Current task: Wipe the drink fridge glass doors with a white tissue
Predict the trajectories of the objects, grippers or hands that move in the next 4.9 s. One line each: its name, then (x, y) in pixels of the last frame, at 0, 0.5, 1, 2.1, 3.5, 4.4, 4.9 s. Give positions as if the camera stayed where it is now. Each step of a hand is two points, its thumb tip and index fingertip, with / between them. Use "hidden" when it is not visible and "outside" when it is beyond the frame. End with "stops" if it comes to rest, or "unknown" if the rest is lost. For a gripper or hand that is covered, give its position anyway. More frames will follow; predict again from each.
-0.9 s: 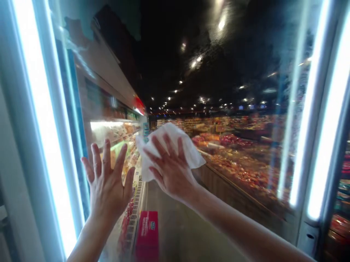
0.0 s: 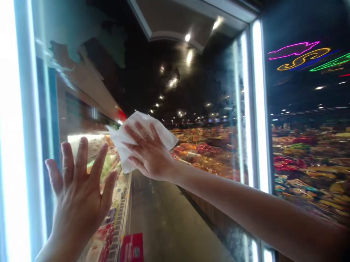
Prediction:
white tissue: (142, 140) (189, 124) (237, 127) (219, 152) (156, 157) (181, 198) (221, 193)
left hand: (113, 173)/(109, 145) (164, 158)/(166, 132) (202, 153)/(211, 129) (197, 161)/(205, 139) (90, 215)/(85, 187) (154, 212)/(158, 186) (189, 210)/(203, 187)
right hand: (135, 143)/(128, 125) (181, 133)/(177, 117) (219, 135)/(223, 118) (210, 159)/(212, 141) (133, 173)/(136, 150) (174, 204)/(171, 188) (211, 204)/(208, 189)

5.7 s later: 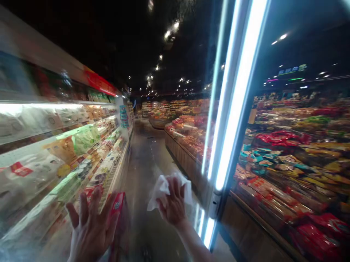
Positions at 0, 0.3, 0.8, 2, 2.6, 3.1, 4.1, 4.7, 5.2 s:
white tissue: (171, 191) (151, 205) (92, 240) (43, 189) (64, 63) (132, 51) outside outside outside
left hand: (114, 211)/(113, 196) (95, 224)/(93, 208) (45, 246)/(30, 232) (1, 223)/outside outside (77, 83)/(69, 39) (4, 14)/outside outside outside
right hand: (162, 197)/(162, 183) (145, 211)/(148, 196) (80, 249)/(72, 234) (33, 198)/(20, 180) (52, 92)/(35, 48) (122, 55)/(122, 9) outside outside outside

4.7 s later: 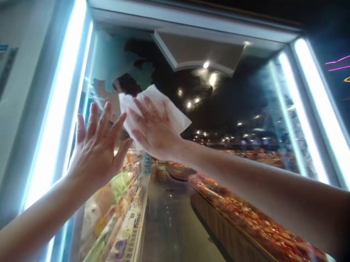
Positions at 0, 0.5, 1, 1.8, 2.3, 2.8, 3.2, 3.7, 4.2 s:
white tissue: (152, 116) (145, 117) (157, 181) outside outside outside outside outside outside
left hand: (129, 139)/(126, 113) (120, 162)/(115, 130) (120, 245)/(116, 212) outside outside outside outside unknown
right hand: (137, 118)/(131, 98) (126, 135)/(120, 112) (136, 201)/(132, 174) outside/(249, 244) outside outside outside outside outside/(99, 258)

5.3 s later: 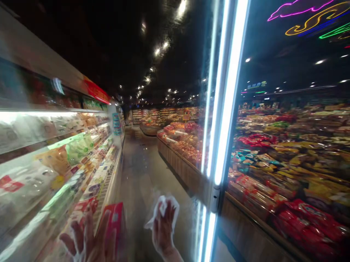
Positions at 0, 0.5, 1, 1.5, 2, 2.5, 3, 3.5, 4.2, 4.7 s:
white tissue: hidden hidden (189, 145) (94, 124) (15, 145) (91, 130) (177, 95) (203, 78) (160, 41) (89, 59)

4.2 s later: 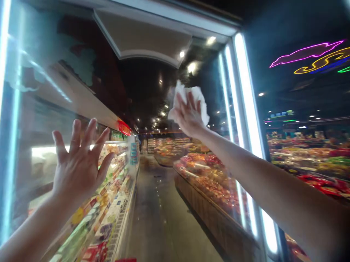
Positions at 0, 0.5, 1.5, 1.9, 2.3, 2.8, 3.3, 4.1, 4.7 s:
white tissue: (189, 105) (143, 121) outside outside outside (242, 247) (250, 216) (199, 220) (133, 239)
left hand: (112, 153)/(108, 131) (83, 192)/(81, 165) outside outside outside outside/(186, 252) (189, 260)/(193, 237) (148, 239)/(148, 216) outside/(66, 260)
right hand: (167, 115)/(166, 99) (125, 134)/(130, 112) outside/(91, 257) outside/(114, 260) outside/(181, 238) (228, 245)/(238, 224) (234, 219)/(250, 203) (188, 227)/(188, 202) (110, 258)/(107, 239)

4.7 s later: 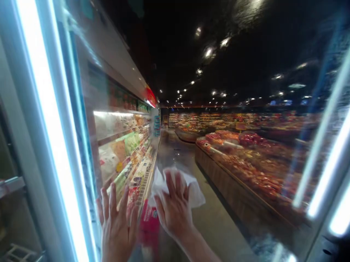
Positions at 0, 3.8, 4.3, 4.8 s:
white tissue: (175, 187) (226, 104) (143, 96) (219, 92)
right hand: (157, 195)/(153, 182) (194, 127)/(190, 107) (127, 130)/(115, 109) (200, 111)/(199, 84)

